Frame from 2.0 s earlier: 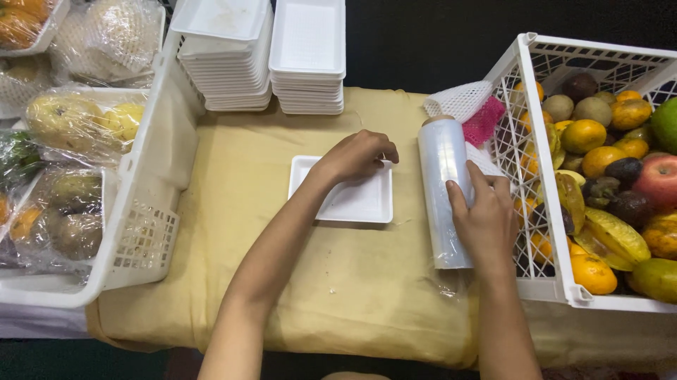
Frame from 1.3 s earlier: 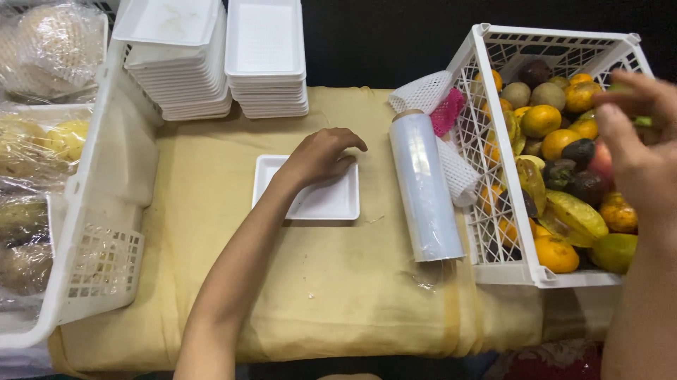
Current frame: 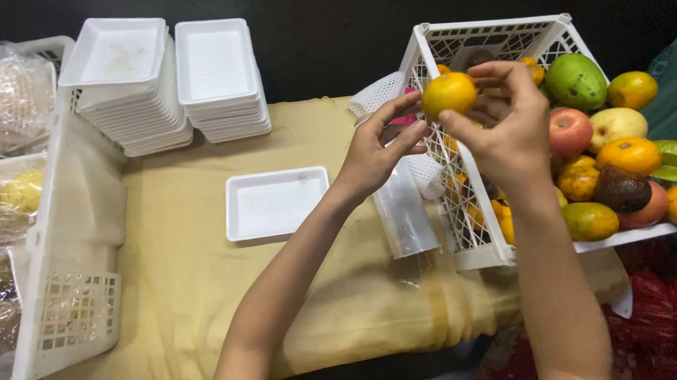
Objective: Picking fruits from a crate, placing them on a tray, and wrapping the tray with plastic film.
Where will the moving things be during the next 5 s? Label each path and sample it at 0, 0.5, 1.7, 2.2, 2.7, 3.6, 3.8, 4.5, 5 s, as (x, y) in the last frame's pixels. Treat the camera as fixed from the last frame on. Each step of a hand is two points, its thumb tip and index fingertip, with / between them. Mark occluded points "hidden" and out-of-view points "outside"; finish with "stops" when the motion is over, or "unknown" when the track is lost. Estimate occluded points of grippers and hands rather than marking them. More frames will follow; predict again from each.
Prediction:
yellow-green orange: (449, 96) (293, 161) (241, 189) (238, 188) (242, 187) stops
oval brown kiwi-like fruit: (491, 84) (491, 84) (491, 84) (491, 84) (491, 84) (492, 82) (495, 75) (404, 60) (275, 152)
left hand: (423, 127)/(423, 93) (291, 182)/(278, 137) (236, 207)/(231, 175) (237, 207)/(232, 173) (244, 208)/(237, 164) (264, 157)/(248, 119) (309, 150)/(301, 113) (382, 125)/(358, 64) (286, 167)/(252, 132)
right hand: (441, 112)/(473, 76) (284, 187)/(302, 135) (248, 206)/(251, 174) (248, 193)/(243, 168) (366, 355)/(320, 297) (484, 92)/(504, 51) (486, 85)/(508, 67) (408, 66)/(413, 16) (270, 171)/(279, 124)

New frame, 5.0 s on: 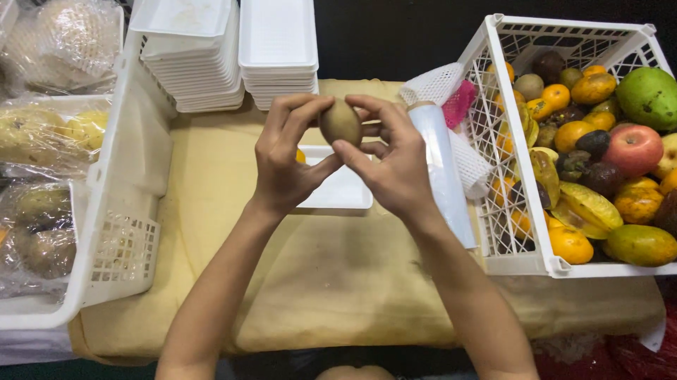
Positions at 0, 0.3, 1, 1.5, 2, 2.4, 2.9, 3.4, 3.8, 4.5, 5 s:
oval brown kiwi-like fruit: (341, 123) (302, 178) (289, 191) stops
round brown kiwi-like fruit: (529, 87) (529, 87) (529, 87) (529, 87) (529, 87) (529, 87) (529, 87) (528, 82) (547, 75) (503, 75) (374, 132)
left hand: (351, 140)/(329, 98) (289, 186)/(290, 160) (281, 203)/(276, 180) (307, 187)/(304, 181) (460, 208)/(468, 186) (541, 103)/(550, 84) (525, 95)/(531, 76) (518, 94)/(525, 80) (509, 90)/(516, 72) (495, 114)/(490, 44) (374, 156)/(366, 104)
right hand: (335, 142)/(353, 95) (306, 194)/(310, 157) (297, 200)/(300, 175) (461, 300)/(436, 248) (656, 60)/(671, 16) (564, 51)/(607, 24) (520, 84)/(569, 66) (522, 84)/(575, 53) (537, 73)/(589, 49) (501, 84)/(530, 47) (371, 156)/(398, 111)

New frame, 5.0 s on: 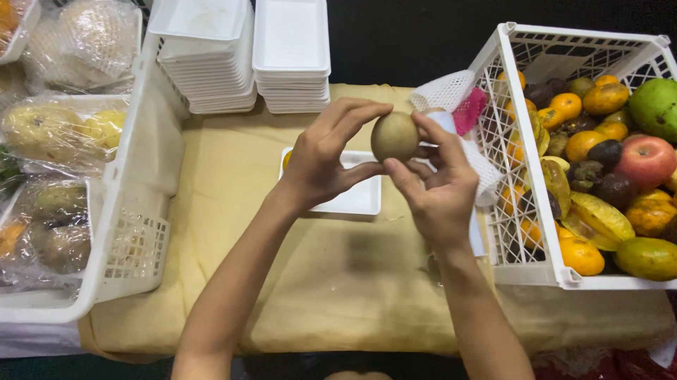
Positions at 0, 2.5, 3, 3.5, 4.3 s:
round brown kiwi-like fruit: (395, 137) (332, 165) stops
dark purple passion fruit: (613, 190) (613, 190) (613, 190) (613, 190) (634, 183)
left hand: (393, 161)/(387, 110) (495, 222)/(517, 202) (536, 212)/(552, 192) (561, 200)/(580, 180) (555, 198)/(573, 180)
right hand: (389, 160)/(417, 117) outside unknown

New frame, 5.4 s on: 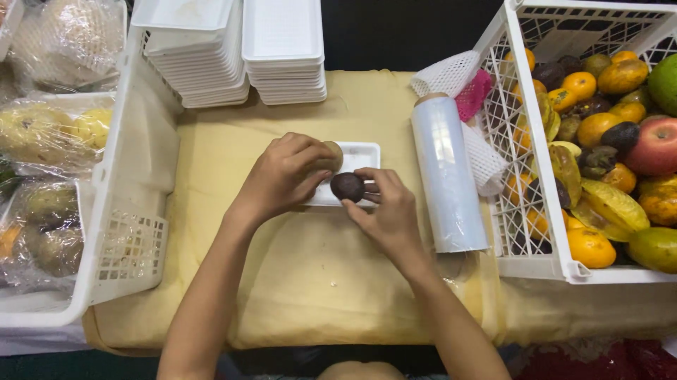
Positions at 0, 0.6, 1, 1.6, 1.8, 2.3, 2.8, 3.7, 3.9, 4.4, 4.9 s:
dark purple passion fruit: (347, 187) (329, 190) (334, 187) (332, 193) stops
small bright orange: hidden (523, 138) (523, 138) (523, 138) (523, 138) (529, 140) (581, 100) (423, 146) (381, 156) (351, 167) (352, 169)
left hand: (327, 175)/(331, 161) (306, 194)/(304, 185) (321, 192)/(322, 179) (435, 206)/(447, 189) (472, 200)/(486, 184) (520, 189)/(532, 178) (512, 171)/(523, 154) (408, 160)/(428, 129) (363, 168)/(376, 151) (330, 171)/(337, 159) (331, 168)/(338, 155)
right hand: (348, 202)/(360, 170) (332, 203)/(340, 174) (336, 202)/(344, 171) (554, 202)/(561, 165) (605, 134)/(609, 107) (543, 152)/(534, 142) (564, 120)/(584, 83) (432, 157)/(442, 124) (373, 172)/(397, 133) (354, 182)/(358, 149) (357, 188)/(361, 152)

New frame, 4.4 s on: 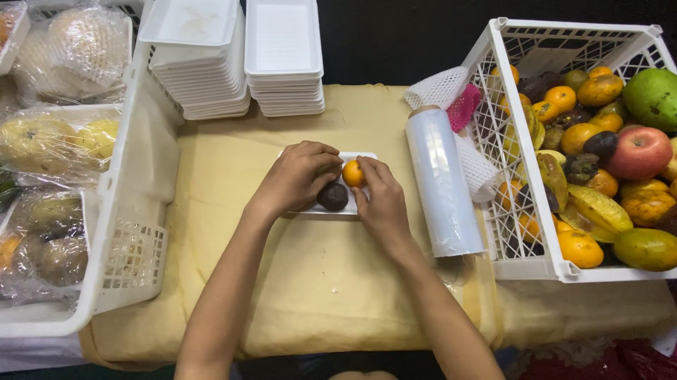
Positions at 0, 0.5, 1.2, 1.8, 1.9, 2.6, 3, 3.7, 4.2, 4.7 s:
roll of plastic film: (443, 180) (443, 180) (437, 181) (435, 182) (432, 182) (416, 118) (402, 132) (417, 136) (420, 134) (435, 126)
left hand: (333, 177)/(340, 166) (334, 175)/(341, 162) (441, 189)/(413, 147) (440, 195)/(399, 147) (438, 193)/(401, 147) (404, 127)/(375, 78) (375, 110)/(369, 96) (360, 109)/(365, 113) (366, 110)/(365, 100) (395, 124)/(390, 127)
right hand: (357, 188)/(360, 156) (360, 193)/(364, 159) (465, 190)/(462, 171) (455, 191)/(457, 168) (452, 191)/(458, 166) (435, 136)/(451, 79) (417, 149)/(436, 92) (430, 152)/(449, 100) (429, 149)/(458, 95) (437, 156)/(470, 88)

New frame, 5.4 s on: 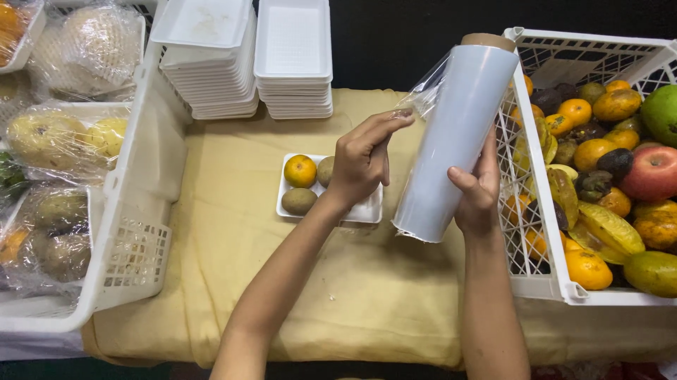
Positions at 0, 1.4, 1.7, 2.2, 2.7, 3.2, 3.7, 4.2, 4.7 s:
roll of plastic film: (455, 140) (419, 170) (420, 192) (412, 196) (421, 197) (416, 198) (426, 195) (416, 196) (423, 192)
left hand: (385, 128)/(406, 113) (289, 139)/(303, 106) (295, 153)/(310, 124) (285, 143)/(300, 111) (263, 146)/(279, 116) (245, 146)/(261, 113) (229, 152)/(246, 121) (217, 156)/(231, 127) (213, 161)/(227, 132)
right hand: (447, 169)/(486, 108) (413, 175)/(452, 117) (409, 186)/(435, 147) (415, 191)/(431, 153) (416, 198)/(432, 161) (413, 196)/(438, 156) (411, 195)/(437, 154) (414, 191)/(429, 157) (414, 188)/(438, 150)

